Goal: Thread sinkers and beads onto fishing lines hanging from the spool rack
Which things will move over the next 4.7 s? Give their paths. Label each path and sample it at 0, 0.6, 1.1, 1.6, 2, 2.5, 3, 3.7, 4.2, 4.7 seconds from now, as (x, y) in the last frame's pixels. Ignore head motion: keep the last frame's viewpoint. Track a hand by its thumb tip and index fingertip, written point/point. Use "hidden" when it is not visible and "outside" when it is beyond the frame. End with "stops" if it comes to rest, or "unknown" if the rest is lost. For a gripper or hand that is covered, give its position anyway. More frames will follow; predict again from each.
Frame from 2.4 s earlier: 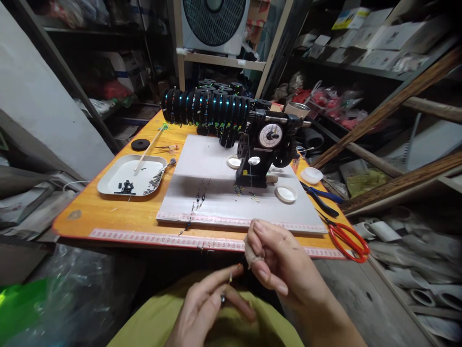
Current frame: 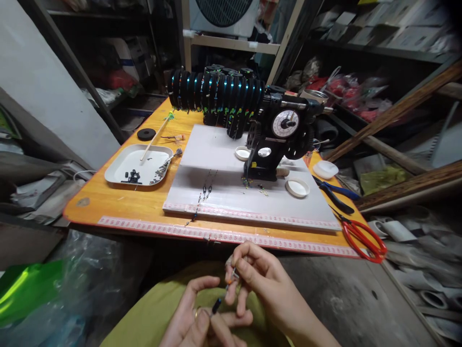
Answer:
row of black foam spools on winder shaft: (215, 93) (215, 93) (215, 93) (214, 95) (211, 92) (212, 103) (210, 104) (225, 98) (216, 101) (221, 99)
fishing line with black sinker and beads: (219, 303) (220, 285) hidden hidden hidden hidden hidden hidden hidden hidden
right hand: (234, 257)/(233, 268) (232, 268)/(227, 271) (283, 54)/(269, 48) (244, 62)/(237, 89) (228, 73)/(227, 88) (226, 70)/(228, 70) (226, 95)/(230, 101) (232, 75)/(232, 72) (234, 99)/(235, 95) (225, 85)/(226, 85)

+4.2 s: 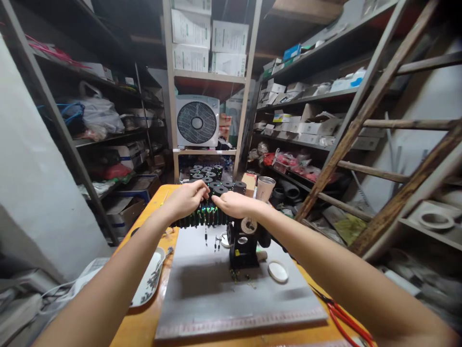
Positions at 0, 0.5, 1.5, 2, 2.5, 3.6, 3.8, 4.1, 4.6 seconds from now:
row of black foam spools on winder shaft: (201, 216) (204, 216) (191, 215) (191, 216) (191, 215) (195, 214) (196, 214) (194, 214) (202, 215)
left hand: (210, 198)/(209, 191) (193, 225)/(207, 201) (187, 227)/(178, 209) (182, 230)/(167, 209) (181, 231)/(168, 211) (175, 209)/(155, 184) (175, 207)/(155, 184) (176, 205)/(157, 182) (203, 227)/(206, 199)
right hand: (214, 213)/(214, 207) (206, 204)/(207, 200) (206, 220)/(206, 226) (211, 220)/(209, 227) (209, 224)/(206, 232) (224, 210)/(215, 206) (212, 207)/(205, 203) (206, 206)/(204, 211) (218, 207)/(215, 209)

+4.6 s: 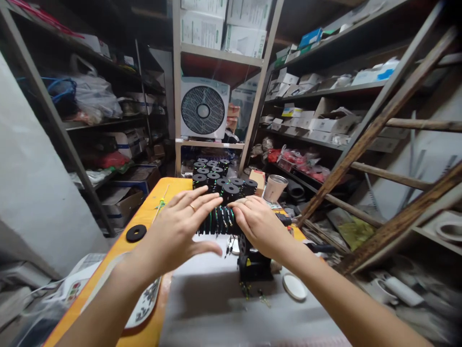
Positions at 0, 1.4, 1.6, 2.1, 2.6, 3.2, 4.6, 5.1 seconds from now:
left hand: (215, 235)/(219, 200) (219, 235)/(227, 204) (219, 235)/(228, 205) (218, 233)/(227, 205) (219, 233)/(228, 207) (218, 231)/(227, 205) (218, 232)/(221, 207) (218, 228)/(221, 207)
right hand: (232, 210)/(228, 211) (253, 222)/(247, 226) (242, 205)/(236, 209) (238, 207)/(234, 211) (239, 213)/(232, 218) (237, 219)/(231, 220) (267, 282)/(261, 288) (283, 287)/(278, 289)

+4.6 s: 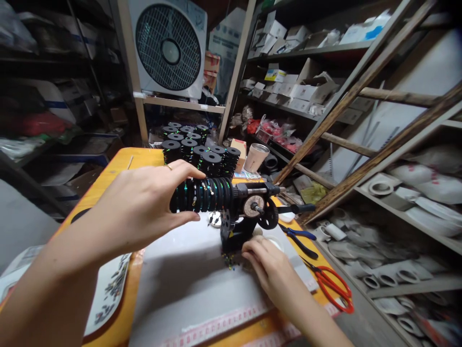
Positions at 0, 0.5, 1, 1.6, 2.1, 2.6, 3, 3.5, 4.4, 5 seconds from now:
row of black foam spools on winder shaft: (195, 196) (196, 195) (196, 196) (189, 197) (189, 196) (189, 197) (193, 195) (190, 195) (174, 194) (174, 192)
right hand: (249, 252)/(242, 258) (263, 252)/(258, 254) (251, 237)/(246, 240) (214, 182)/(207, 185) (211, 187)/(206, 192) (210, 193)/(201, 194) (237, 237)/(225, 233) (245, 253)/(241, 260) (205, 193)/(200, 196) (208, 188)/(204, 199)

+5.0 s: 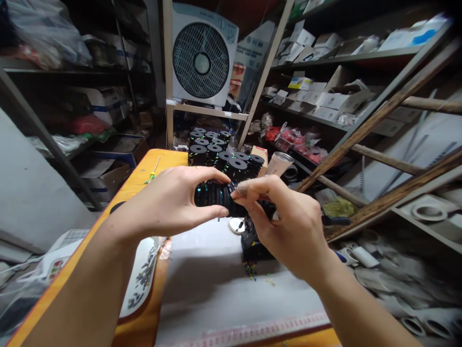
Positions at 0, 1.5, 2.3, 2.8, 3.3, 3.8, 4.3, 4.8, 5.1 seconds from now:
row of black foam spools on winder shaft: (209, 195) (223, 199) (230, 202) (234, 204) (244, 201) (237, 201) stops
right hand: (247, 195)/(246, 205) (258, 277)/(254, 278) (289, 269)/(282, 271) (296, 240)/(292, 242) (274, 183)/(269, 187) (278, 176)/(274, 178) (287, 194)/(284, 195) (284, 194)/(280, 197) (284, 194)/(280, 199)

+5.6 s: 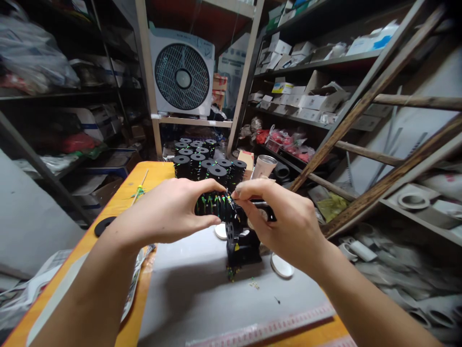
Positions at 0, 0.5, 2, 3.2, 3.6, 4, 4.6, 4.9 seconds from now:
small dark-headed pin: (277, 301) (277, 301) (277, 300) (215, 195) (215, 196) (216, 199) stops
left hand: (220, 219)/(225, 193) (218, 218)/(225, 193) (217, 218)/(219, 191) (214, 216)/(218, 198) (214, 217)/(218, 195) (214, 217)/(217, 201) stops
right hand: (245, 198)/(240, 204) (245, 202)/(238, 211) (280, 293)/(283, 297) (230, 195)/(224, 202) (232, 199)/(229, 208) (234, 202)/(231, 215) (234, 208)/(226, 223) (233, 204)/(227, 216)

